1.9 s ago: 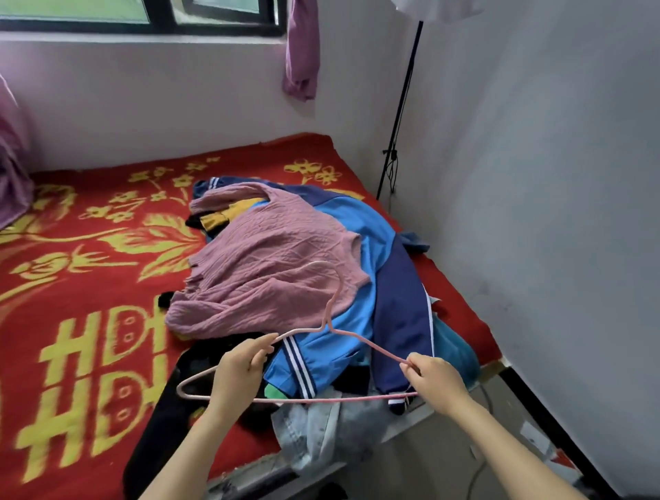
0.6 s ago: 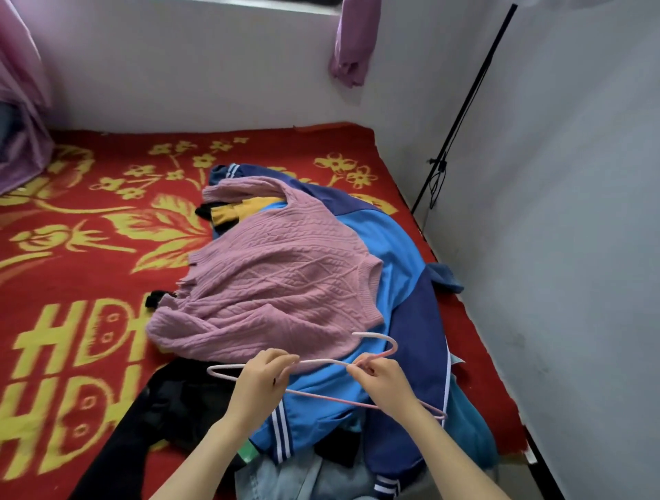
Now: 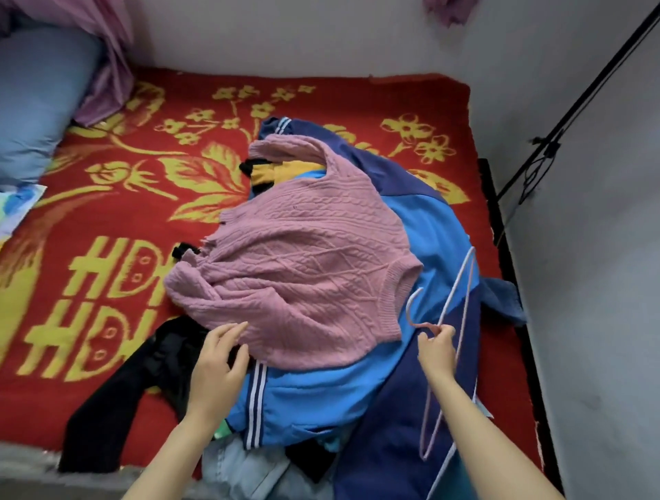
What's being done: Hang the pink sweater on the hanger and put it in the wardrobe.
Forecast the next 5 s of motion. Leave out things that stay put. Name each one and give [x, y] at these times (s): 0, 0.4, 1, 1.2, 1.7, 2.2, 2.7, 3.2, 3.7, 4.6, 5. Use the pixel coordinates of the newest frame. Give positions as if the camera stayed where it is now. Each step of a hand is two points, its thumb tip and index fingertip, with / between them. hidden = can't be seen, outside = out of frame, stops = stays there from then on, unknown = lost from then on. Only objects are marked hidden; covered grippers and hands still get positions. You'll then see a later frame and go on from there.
pink knit sweater: [304, 263] [304, 263] [304, 268] [296, 267] [291, 276] [345, 400] [382, 362] [311, 365] [308, 380] stops
light pink hanger: [447, 340] [420, 337] [414, 330] [414, 323] [434, 30] hidden hidden [398, 307] [419, 329] [411, 344] [400, 357]
left hand: [242, 346]/[246, 323] [250, 356]/[252, 333] [243, 366]/[251, 352] [240, 363]/[250, 353] [143, 301]/[155, 292] [202, 244]/[196, 145] [230, 248]/[208, 231] [212, 348]/[196, 346] [205, 359]/[169, 371] [206, 367]/[196, 368] [207, 367]/[196, 364]
right hand: [423, 335]/[428, 334] [394, 326]/[396, 333] [386, 322]/[391, 323] [395, 304]/[401, 303] [379, 115]/[352, 57] unknown

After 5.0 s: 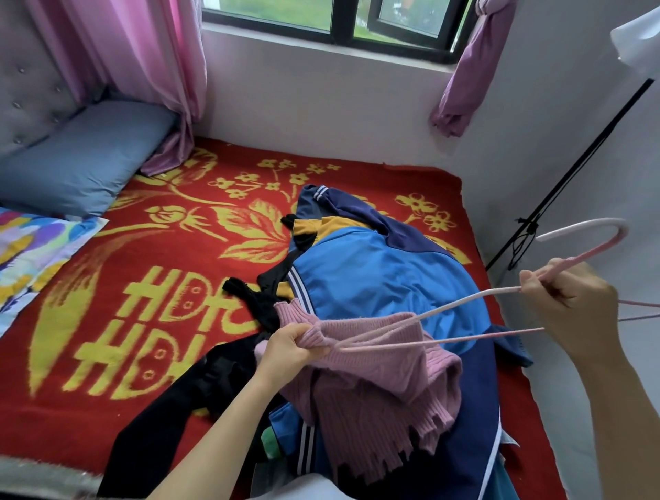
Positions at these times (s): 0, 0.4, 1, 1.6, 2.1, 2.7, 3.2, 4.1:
pink knit sweater: [376, 387] [377, 388] [376, 386] [383, 387] [387, 391] [379, 361] [373, 360] [374, 388]
light pink hanger: [510, 307] [502, 289] [512, 293] [494, 299] [451, 328] [499, 334] [515, 320] [447, 302]
left hand: [328, 345]/[314, 345] [333, 347]/[321, 351] [329, 347]/[321, 343] [341, 343]/[342, 329] [428, 318]/[407, 321] [324, 314]/[306, 267] [347, 286]/[353, 267] [378, 303]/[376, 299]
right hand: [526, 266]/[526, 290] [512, 253]/[514, 278] [531, 252]/[530, 278] [493, 254]/[501, 282] [441, 295]/[442, 328] [528, 296]/[502, 324] [547, 281]/[525, 311] [426, 282]/[432, 303]

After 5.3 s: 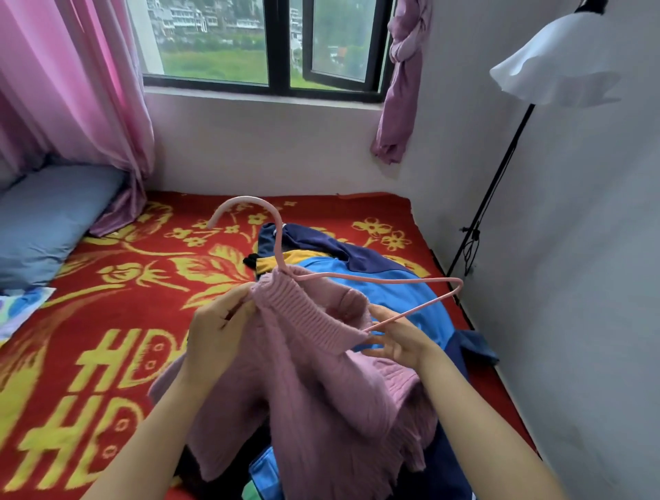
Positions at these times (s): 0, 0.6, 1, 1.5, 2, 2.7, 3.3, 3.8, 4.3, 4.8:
pink knit sweater: [320, 392] [326, 381] [329, 374] [313, 369] [294, 361] [279, 361] [213, 371] [62, 466] outside hidden
light pink hanger: [299, 283] [286, 287] [318, 268] [285, 244] [264, 227] [295, 193] [222, 208] [11, 292] outside hidden
left hand: [254, 298]/[263, 273] [230, 340]/[246, 302] [266, 295]/[279, 266] [243, 264]/[239, 247] [195, 281]/[198, 253] [147, 292]/[154, 269] [35, 288]/[58, 266] outside unknown
right hand: [365, 309]/[356, 312] [462, 297]/[455, 292] [352, 283]/[350, 268] [390, 236]/[378, 251] [348, 218]/[359, 239] [348, 178]/[349, 223] [282, 231]/[308, 250] [120, 315]/[141, 315] outside unknown

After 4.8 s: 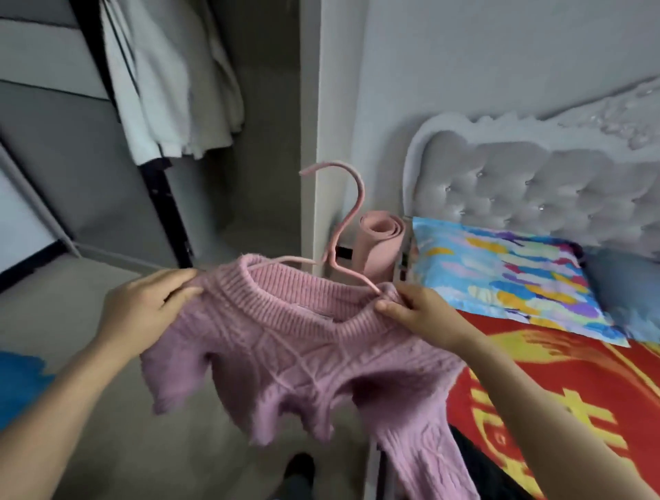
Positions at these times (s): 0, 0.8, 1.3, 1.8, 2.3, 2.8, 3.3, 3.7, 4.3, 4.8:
pink knit sweater: [315, 366] [153, 254] [195, 192] [212, 152] [206, 89] [170, 25] outside [159, 0] [144, 12] [143, 8]
light pink hanger: [328, 260] [155, 147] [197, 116] [208, 90] [214, 51] outside outside outside outside outside
left hand: [198, 286]/[197, 272] [56, 188]/[50, 176] [111, 137]/[110, 142] [150, 110]/[146, 104] [147, 39]/[135, 16] outside outside outside outside outside
right hand: [373, 301]/[391, 309] [200, 170]/[224, 184] [225, 138]/[218, 134] [215, 97]/[223, 102] [223, 63]/[223, 65] outside outside outside outside outside

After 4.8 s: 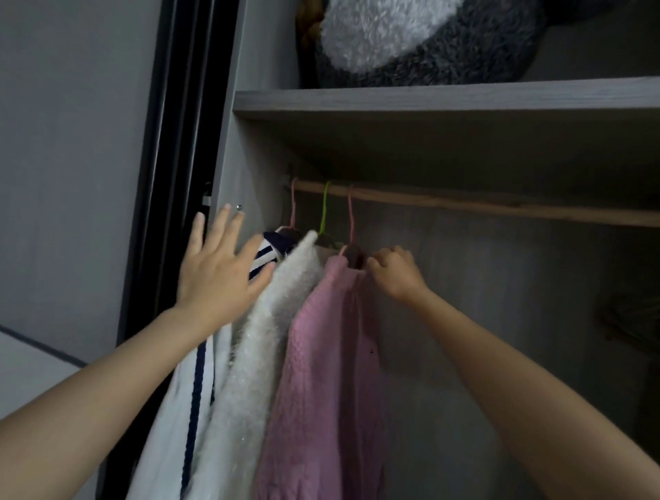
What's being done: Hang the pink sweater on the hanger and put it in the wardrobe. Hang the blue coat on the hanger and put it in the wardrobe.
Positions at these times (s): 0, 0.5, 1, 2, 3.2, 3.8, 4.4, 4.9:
left hand: [272, 260]/[249, 239] [426, 315]/[417, 295] [485, 367]/[480, 338] [471, 368]/[467, 329] unknown
right hand: [371, 256]/[372, 258] [605, 316]/[616, 300] outside outside unknown

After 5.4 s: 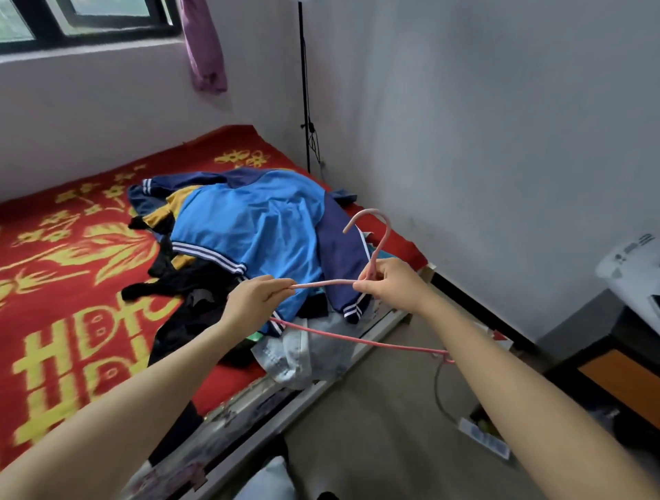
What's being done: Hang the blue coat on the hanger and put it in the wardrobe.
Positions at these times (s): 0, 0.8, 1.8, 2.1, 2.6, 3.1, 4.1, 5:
coral pink hanger: [361, 304] [419, 229] [370, 183] [357, 190] [345, 200] [303, 145] [233, 192] [160, 199]
blue and navy coat: [268, 227] [268, 227] [268, 227] [268, 227] [277, 223] [266, 205] [218, 252] [167, 275]
left hand: [291, 290]/[294, 284] [311, 223]/[300, 214] [303, 198]/[289, 197] [298, 207]/[285, 208] [285, 237]/[274, 240] [304, 199]/[287, 199] [170, 217]/[168, 191] [84, 209]/[91, 180]
right hand: [351, 284]/[360, 289] [406, 213]/[409, 212] [354, 186]/[363, 188] [344, 198]/[355, 194] [338, 209]/[338, 205] [307, 170]/[309, 166] [237, 214]/[235, 208] [160, 225]/[161, 212]

